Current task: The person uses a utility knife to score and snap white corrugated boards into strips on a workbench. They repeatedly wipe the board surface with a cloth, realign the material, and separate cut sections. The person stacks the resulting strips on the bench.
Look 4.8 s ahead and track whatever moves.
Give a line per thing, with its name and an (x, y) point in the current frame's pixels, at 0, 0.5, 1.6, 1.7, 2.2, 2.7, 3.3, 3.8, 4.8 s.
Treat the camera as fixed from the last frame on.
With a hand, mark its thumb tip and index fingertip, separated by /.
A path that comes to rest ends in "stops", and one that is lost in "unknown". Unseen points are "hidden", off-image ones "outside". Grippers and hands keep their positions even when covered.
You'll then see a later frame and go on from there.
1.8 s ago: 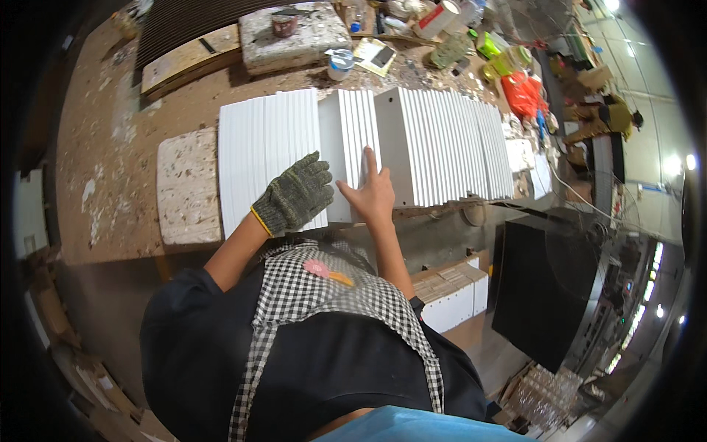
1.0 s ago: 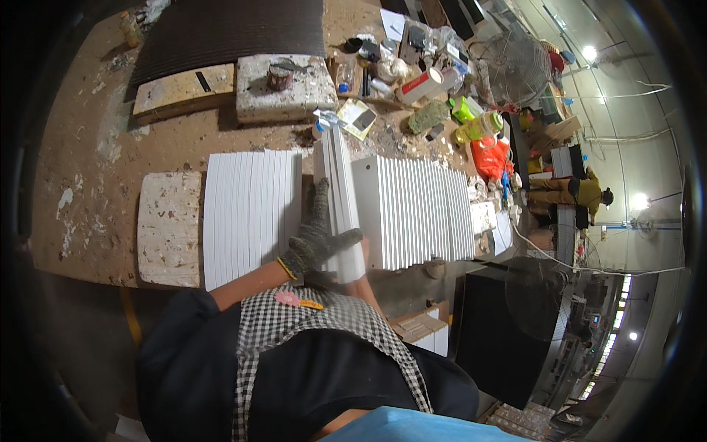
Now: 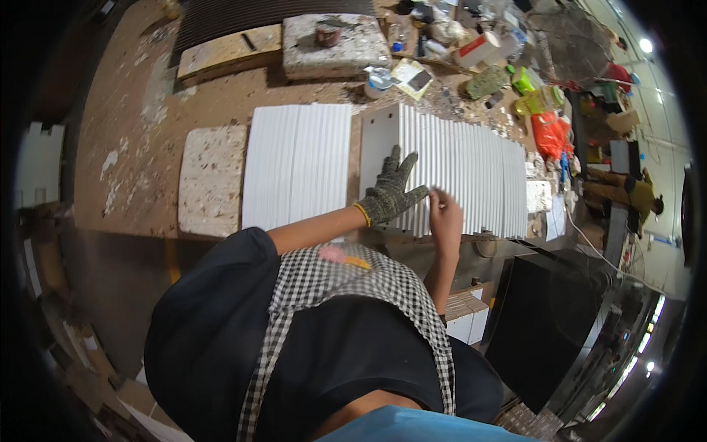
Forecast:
second bunch of white boards: (335, 164) (335, 171) (355, 170) (346, 173) (355, 172) (379, 171) stops
third bunch of white boards: (298, 166) (298, 166) (298, 166) (298, 166) (298, 166) (314, 175) (317, 173) (328, 172) (330, 163)
left hand: (421, 190)/(413, 157) (324, 185)/(312, 152) (331, 177)/(318, 138) (327, 182)/(313, 140) (357, 189)/(353, 144) (295, 179)/(298, 150) (292, 189)/(296, 170) (289, 180)/(291, 158) (341, 177)/(321, 142)
right hand: (432, 192)/(434, 187) (318, 184)/(335, 146) (375, 182)/(373, 151) (366, 179)/(363, 152) (363, 171)/(363, 157) (317, 180)/(331, 155) (306, 191)/(335, 148) (348, 178)/(360, 150) (350, 187)/(354, 168)

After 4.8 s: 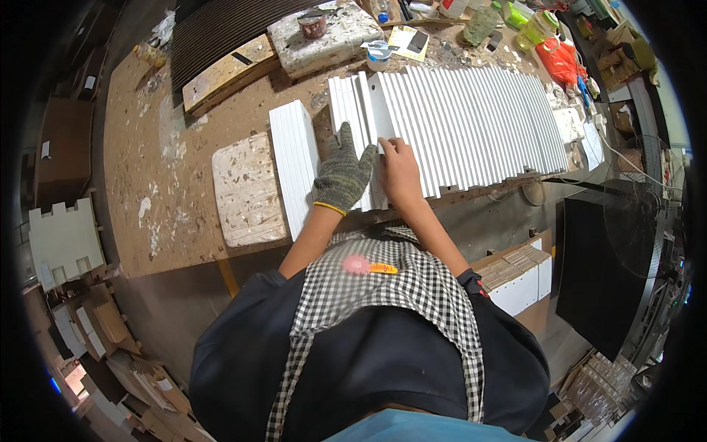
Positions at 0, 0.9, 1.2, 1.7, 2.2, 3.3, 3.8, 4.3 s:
fourth bunch of white boards: (295, 166) (314, 166) (328, 169) (307, 171) (321, 162) (324, 162) stops
left hand: (371, 152)/(342, 125) (279, 202)/(266, 187) (284, 193)/(278, 173) (285, 165)/(286, 149) (341, 156)/(304, 126) (301, 179)/(295, 174) (288, 180)/(293, 170) (339, 96)/(351, 84)
right hand: (383, 160)/(381, 140) (302, 191)/(320, 139) (321, 173)/(339, 125) (329, 167)/(326, 150) (356, 215)/(355, 200) (335, 266)/(337, 260) (331, 248)/(343, 240) (351, 208)/(377, 218)

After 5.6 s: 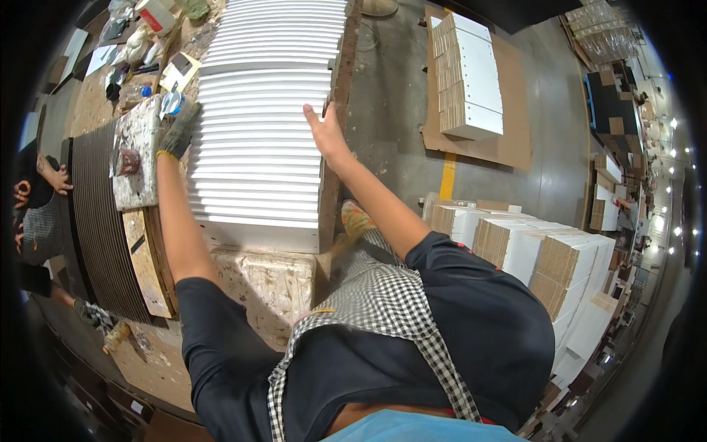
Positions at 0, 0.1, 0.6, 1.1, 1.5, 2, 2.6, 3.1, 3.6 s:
long row of white boards: (267, 105) (267, 106) (266, 103) (264, 95) (261, 85) (264, 81) (269, 71) (288, 57) (299, 49)
left hand: (193, 105)/(191, 102) (188, 110)/(189, 110) (204, 90)/(202, 81) (202, 67)/(206, 70) (218, 59)/(206, 53) (206, 70)/(200, 61) (210, 44)/(214, 32) (238, 5)/(222, 14) (250, 3)/(233, 6)
right hand: (306, 105)/(328, 98) (308, 104)/(331, 95) (318, 80)/(334, 83) (321, 57)/(336, 62) (331, 65)/(335, 59) (325, 73)/(331, 63) (329, 30)/(336, 34) (346, 8)/(345, 18) outside

